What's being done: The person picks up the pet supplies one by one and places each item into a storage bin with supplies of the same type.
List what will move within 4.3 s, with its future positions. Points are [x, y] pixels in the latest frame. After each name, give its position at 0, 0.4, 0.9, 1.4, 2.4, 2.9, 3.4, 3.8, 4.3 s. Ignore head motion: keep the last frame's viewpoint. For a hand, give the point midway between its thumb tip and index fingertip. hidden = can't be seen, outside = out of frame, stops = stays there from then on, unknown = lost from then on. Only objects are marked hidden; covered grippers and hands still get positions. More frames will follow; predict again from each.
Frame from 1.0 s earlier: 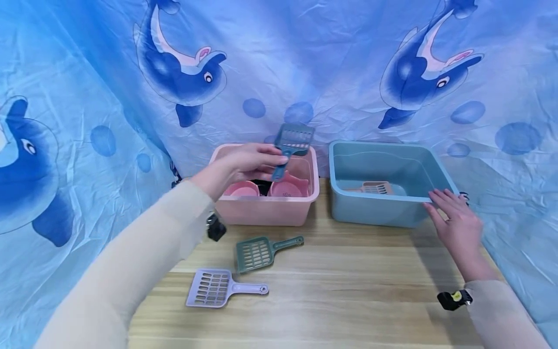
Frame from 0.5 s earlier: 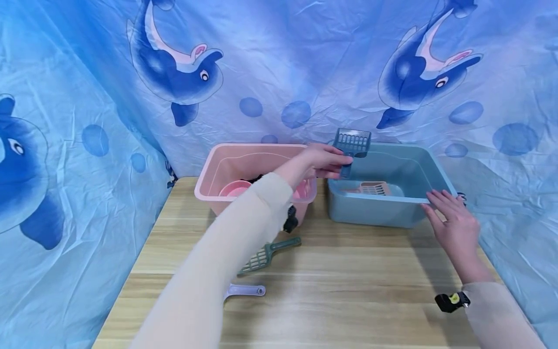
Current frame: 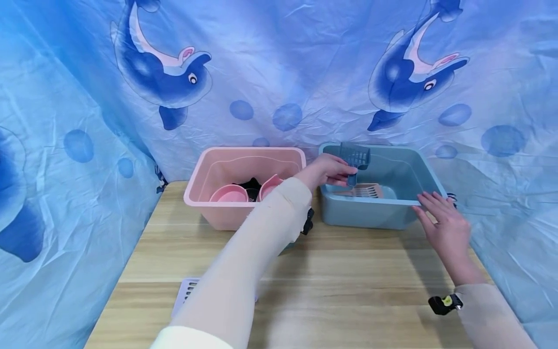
dark blue litter scoop: [354, 161] [362, 184] stops
left hand: [351, 169] [354, 170] [346, 160] [317, 139] [211, 208] [222, 236] [230, 265] [235, 282] [235, 284]

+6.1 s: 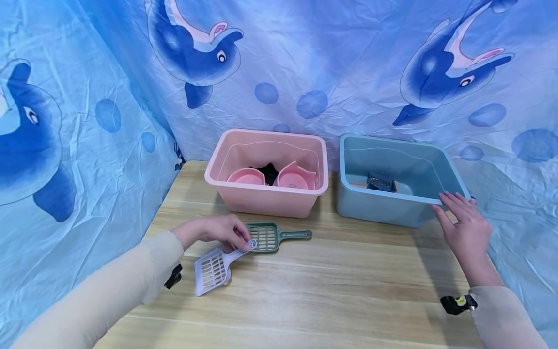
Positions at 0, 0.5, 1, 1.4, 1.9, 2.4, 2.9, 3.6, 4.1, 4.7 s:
lavender litter scoop: [221, 265] [217, 259] [231, 228] [288, 190] [362, 159] [382, 156] [368, 178] [359, 178] stops
left hand: [242, 251] [236, 235] [256, 202] [316, 159] [386, 115] [383, 112] [371, 138] [368, 144] [320, 181] [289, 223]

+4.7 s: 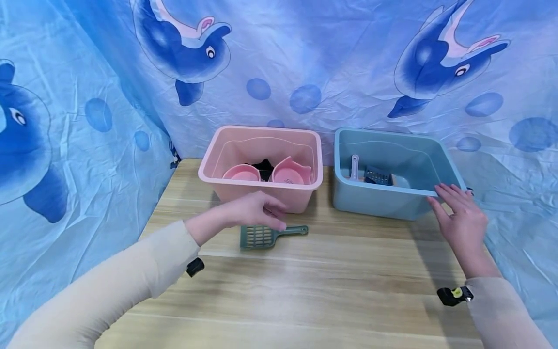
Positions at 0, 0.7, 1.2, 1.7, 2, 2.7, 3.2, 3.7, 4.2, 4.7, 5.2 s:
green litter scoop: [268, 235] [268, 235] [266, 238] [264, 237] [263, 236] [266, 238] [266, 237] [257, 241] [253, 235] [279, 191] [334, 152]
left hand: [282, 221] [285, 229] [284, 231] [290, 230] [292, 229] [288, 249] [285, 248] [284, 240] [282, 227] [316, 180] [369, 137]

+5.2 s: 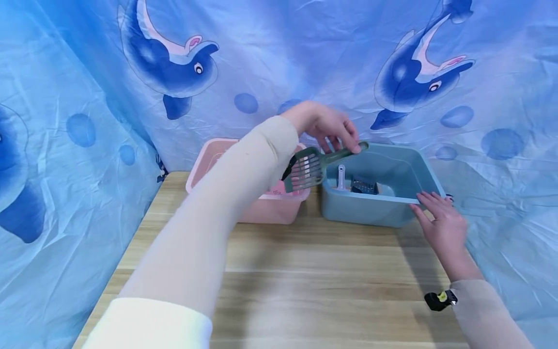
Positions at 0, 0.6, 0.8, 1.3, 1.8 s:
green litter scoop: [319, 165] [362, 149] [361, 160] [353, 185] [353, 185]
left hand: [352, 149] [391, 120] [389, 133] [368, 151] [349, 146]

